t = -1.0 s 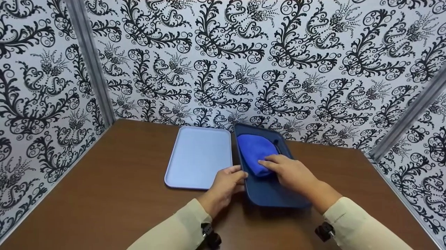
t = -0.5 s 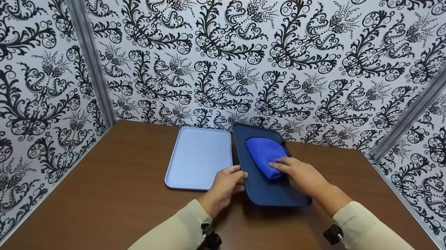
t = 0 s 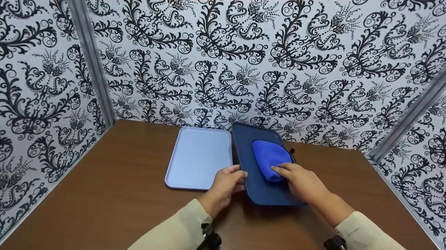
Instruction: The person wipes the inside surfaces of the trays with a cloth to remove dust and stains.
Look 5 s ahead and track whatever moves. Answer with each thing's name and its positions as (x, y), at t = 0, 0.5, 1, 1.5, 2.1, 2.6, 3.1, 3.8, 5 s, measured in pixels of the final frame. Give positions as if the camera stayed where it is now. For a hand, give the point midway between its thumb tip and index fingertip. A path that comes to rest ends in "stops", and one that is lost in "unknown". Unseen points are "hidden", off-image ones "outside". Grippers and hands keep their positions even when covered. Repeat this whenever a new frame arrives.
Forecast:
bright blue cloth: (271, 159) (265, 166) (265, 173) (276, 176) (272, 178) (264, 178) (264, 168) (266, 148) (263, 163)
right hand: (279, 174) (274, 181) (275, 189) (287, 191) (281, 195) (272, 195) (272, 183) (270, 161) (271, 178)

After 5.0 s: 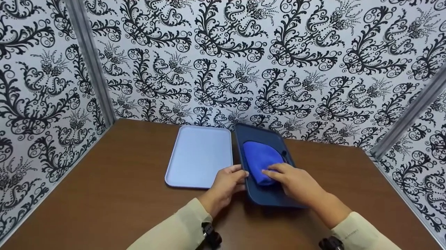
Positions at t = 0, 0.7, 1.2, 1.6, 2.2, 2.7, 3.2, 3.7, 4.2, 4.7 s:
bright blue cloth: (263, 161) (273, 169) (291, 173) (294, 173) (296, 173) (300, 172) (306, 171) (320, 167) (325, 168) (320, 178)
left hand: (250, 172) (249, 173) (245, 172) (246, 168) (237, 168) (235, 171) stops
right hand: (271, 176) (291, 177) (307, 168) (311, 167) (314, 168) (319, 167) (323, 165) (336, 159) (340, 164) (334, 185)

